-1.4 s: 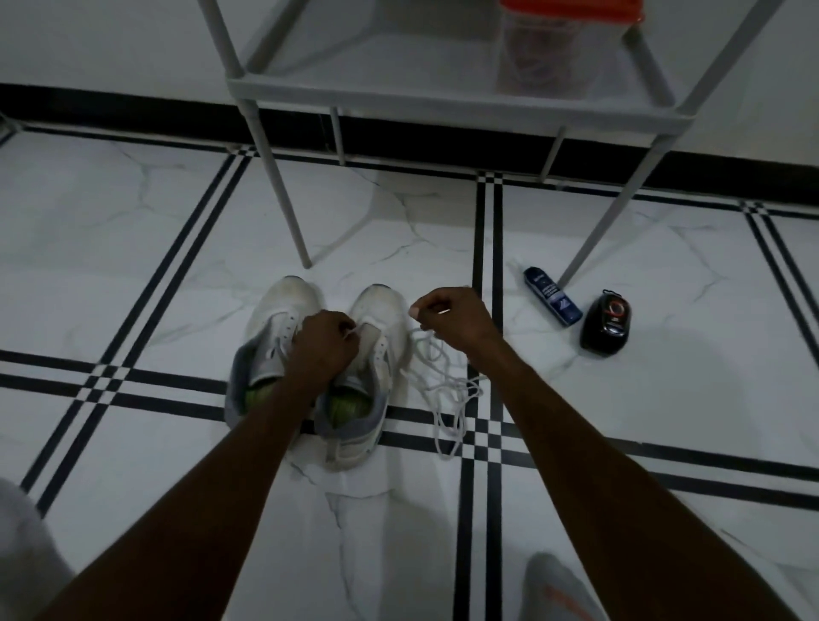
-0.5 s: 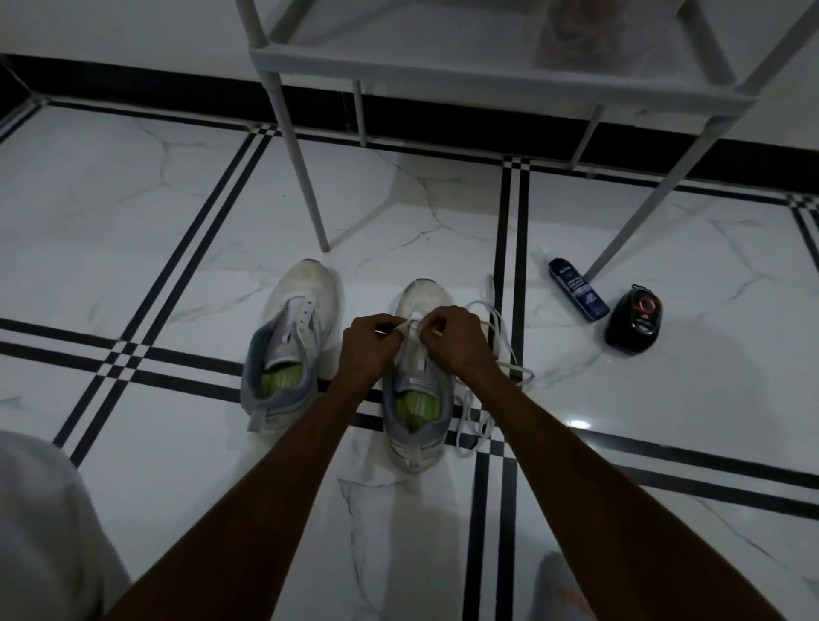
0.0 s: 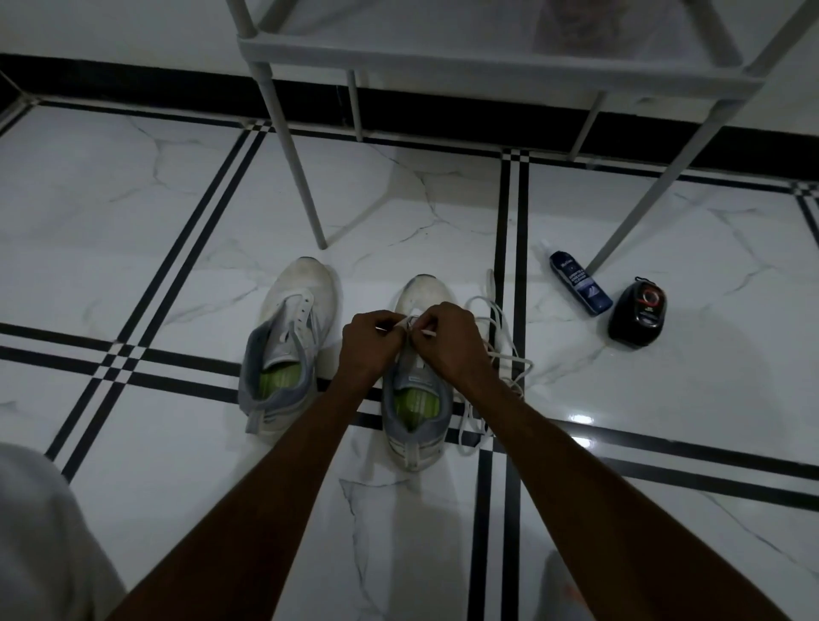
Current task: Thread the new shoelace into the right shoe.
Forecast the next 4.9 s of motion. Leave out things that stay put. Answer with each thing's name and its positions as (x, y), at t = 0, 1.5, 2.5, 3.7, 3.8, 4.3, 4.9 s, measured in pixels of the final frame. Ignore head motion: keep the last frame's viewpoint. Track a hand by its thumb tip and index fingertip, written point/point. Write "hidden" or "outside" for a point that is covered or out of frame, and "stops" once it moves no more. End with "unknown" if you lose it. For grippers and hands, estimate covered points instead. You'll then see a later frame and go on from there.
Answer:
white sneaker with green insole: (417, 374) (420, 369) (425, 376) (435, 370) stops
white shoelace: (486, 320) (416, 321) (384, 306) (454, 299) (444, 297) (428, 270) (426, 317)
left hand: (406, 319)/(408, 320) (278, 271)/(268, 247) (363, 298)/(366, 297) (460, 319)/(460, 306) (430, 292)/(431, 294) (393, 257)/(399, 259) (409, 267)/(412, 268)
right hand: (412, 326)/(417, 333) (424, 328)/(422, 331) (421, 333)/(420, 335) (465, 278)/(466, 282) (468, 278)/(475, 280) (473, 278)/(479, 279) (459, 269)/(470, 272)

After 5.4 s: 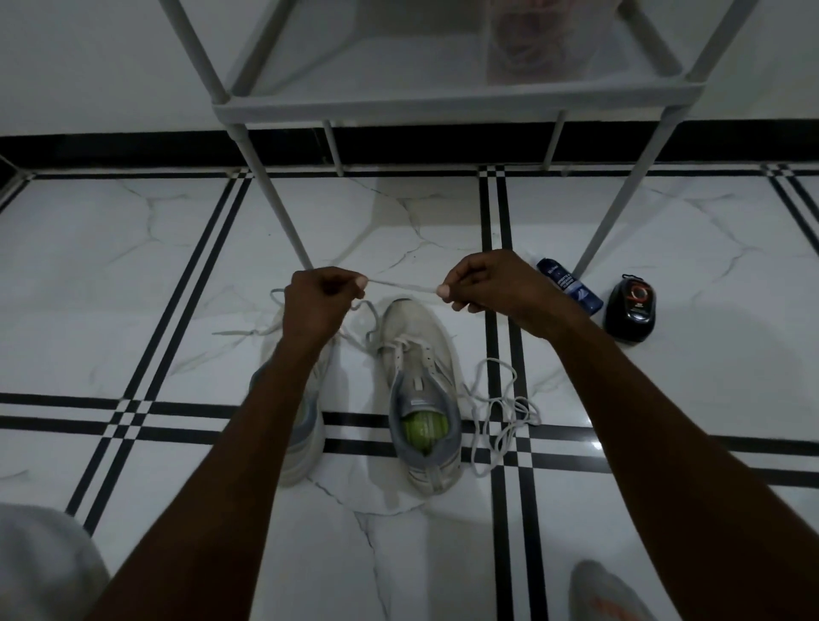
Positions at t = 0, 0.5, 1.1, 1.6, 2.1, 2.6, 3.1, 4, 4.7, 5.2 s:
white shoelace: (397, 287) (383, 311) (412, 341) (428, 346) (429, 349) (430, 351) (427, 352) (446, 332) (438, 346) (441, 347)
left hand: (363, 279)/(362, 282) (378, 300)/(365, 270) (414, 334)/(409, 337) (430, 344)/(417, 342) (421, 344)/(419, 343) (421, 340)/(419, 343) (427, 357)/(418, 373) (418, 363)/(417, 377) (416, 360)/(415, 379) (419, 361)/(421, 367)
right hand: (443, 295)/(450, 293) (416, 298)/(423, 293) (409, 362)/(434, 350) (440, 351)/(441, 353) (438, 354)/(437, 354) (432, 351)/(435, 355) (443, 350)/(438, 350) (555, 249)/(561, 254) (461, 346)/(461, 319) (483, 334)/(481, 340)

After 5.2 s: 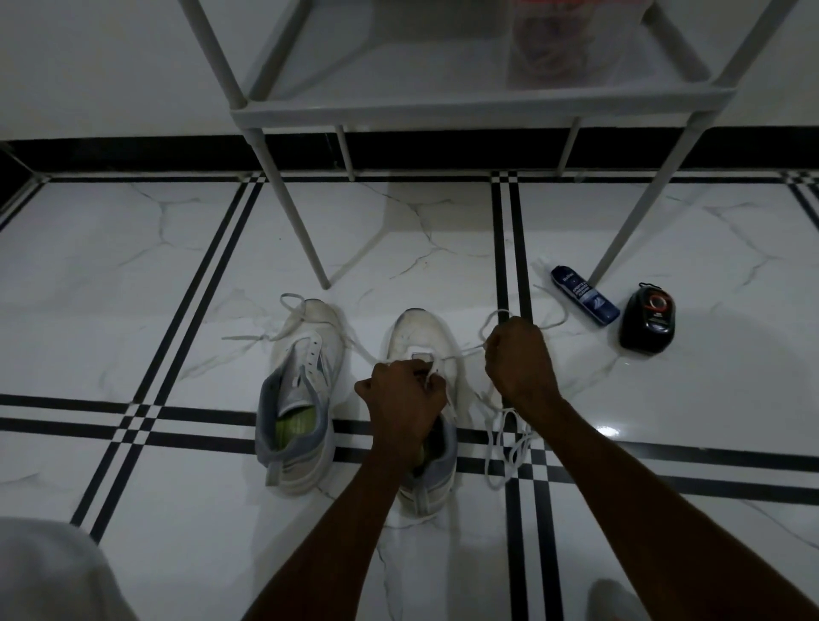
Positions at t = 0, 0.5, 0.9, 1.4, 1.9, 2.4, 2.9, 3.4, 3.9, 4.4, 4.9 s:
white sneaker with green insole: (426, 410) (426, 400) (429, 396) (440, 400) hidden (440, 404) hidden hidden hidden hidden hidden
white shoelace: (454, 355) (428, 352) (424, 352) (425, 353) (422, 351) (424, 349) (422, 351) (445, 308) (447, 180) (446, 30) outside
left hand: (433, 370)/(434, 376) (407, 343)/(398, 350) (407, 344)/(401, 362) (403, 347)/(400, 365) (403, 347)/(396, 365) (400, 344)/(396, 366) (395, 333)/(405, 348) (373, 224)/(399, 240) outside/(391, 3) outside outside
right hand: (497, 342)/(495, 348) (453, 353)/(450, 339) (449, 356)/(451, 360) (453, 350)/(457, 349) (437, 346)/(460, 381) (449, 340)/(448, 345) (447, 327)/(440, 327) (458, 210)/(436, 221) outside outside outside

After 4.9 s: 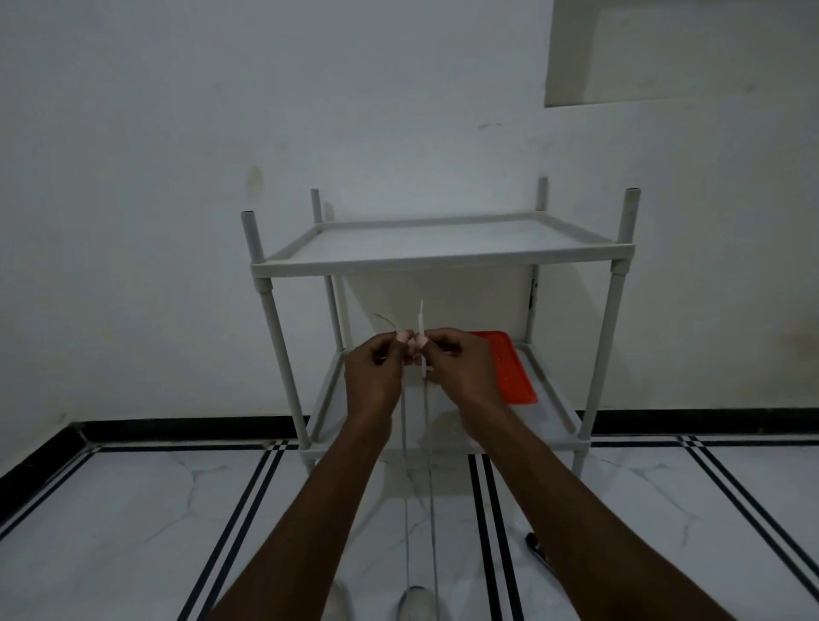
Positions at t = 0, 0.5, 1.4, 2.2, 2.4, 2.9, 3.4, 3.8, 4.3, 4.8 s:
white sneaker with green insole: (417, 607) (417, 607) (417, 607) outside outside outside outside outside stops
white shoelace: (429, 455) (429, 453) (431, 482) outside outside outside outside outside (437, 604) (432, 521)
left hand: (406, 331)/(413, 332) (410, 333)/(413, 330) (403, 365)/(401, 364) outside outside outside outside outside (391, 562)/(405, 568) (392, 440)/(409, 448)
right hand: (423, 337)/(413, 337) (426, 335)/(417, 333) (424, 364)/(420, 362) outside outside outside outside outside (436, 554)/(424, 560) (430, 435)/(416, 441)

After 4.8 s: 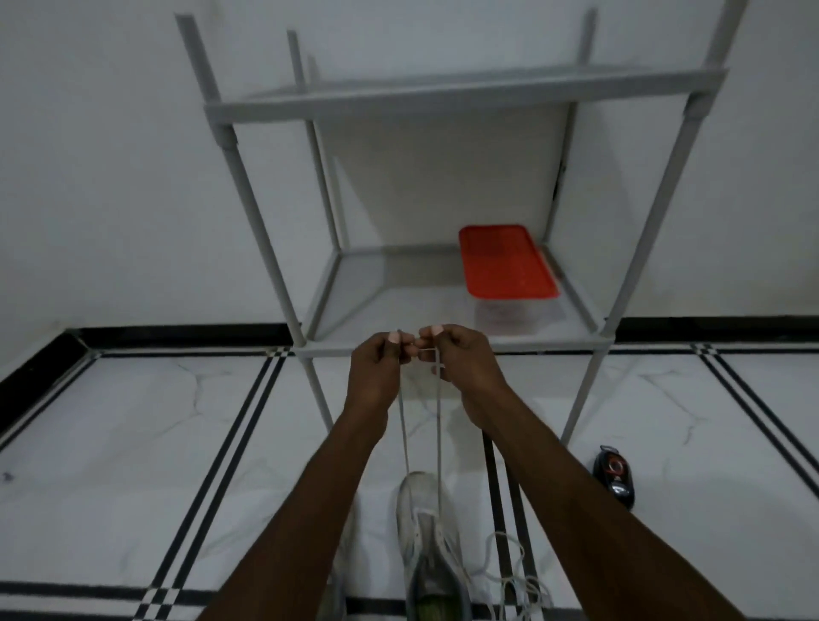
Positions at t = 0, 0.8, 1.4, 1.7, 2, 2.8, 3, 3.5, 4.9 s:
white sneaker with green insole: (433, 561) (433, 561) (433, 561) (433, 561) (433, 561) (440, 573) (445, 572) stops
white shoelace: (438, 416) (432, 323) (429, 323) (436, 331) (452, 447) (414, 495) (420, 496) (424, 498) (403, 494)
left hand: (394, 335)/(413, 343) (392, 170)/(404, 172) (407, 159)/(409, 159) (404, 195)/(402, 193) (409, 384)/(409, 385) (417, 531)/(424, 540) (420, 526)/(427, 531) (425, 524)/(426, 530) (422, 536)/(425, 538)
right hand: (437, 329)/(421, 336) (426, 167)/(410, 173) (421, 160)/(416, 154) (430, 195)/(425, 188) (442, 373)/(440, 378) (439, 533)/(436, 532) (438, 528)/(438, 529) (441, 518)/(447, 529) (440, 537)/(438, 542)

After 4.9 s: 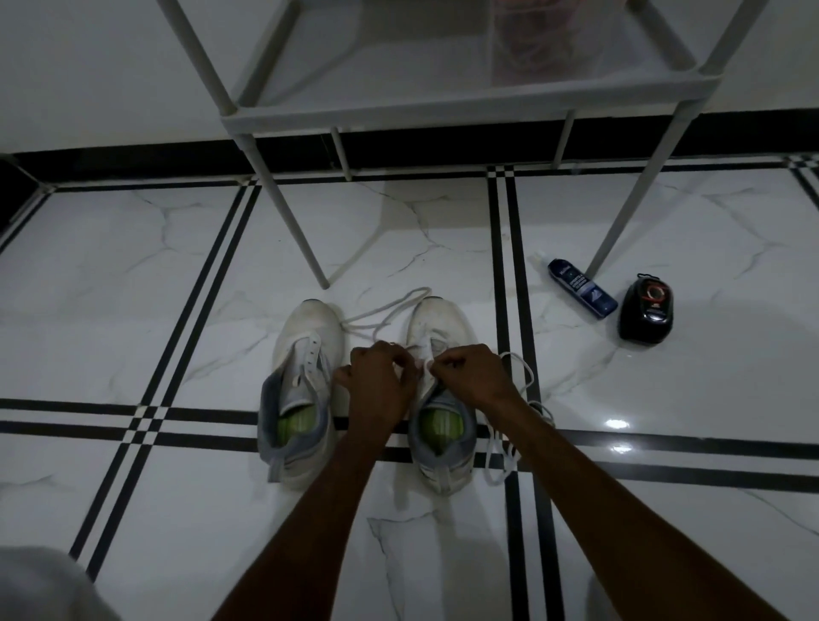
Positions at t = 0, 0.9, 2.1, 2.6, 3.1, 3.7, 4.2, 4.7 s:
white shoelace: (390, 321) (390, 322) (377, 305) (364, 318) (359, 318) (406, 336) (415, 329) (422, 336)
left hand: (412, 363)/(415, 366) (394, 351)/(386, 336) (341, 308)/(347, 336) (342, 310)/(345, 342) (340, 308)/(334, 318) (411, 319)/(407, 325) (434, 353)/(433, 352) (439, 364)/(437, 358)
right hand: (433, 365)/(431, 369) (433, 365)/(429, 369) (419, 298)/(416, 279) (378, 316)/(370, 293) (386, 327)/(381, 332) (443, 367)/(454, 353) (440, 369)/(458, 375) (463, 364)/(459, 362)

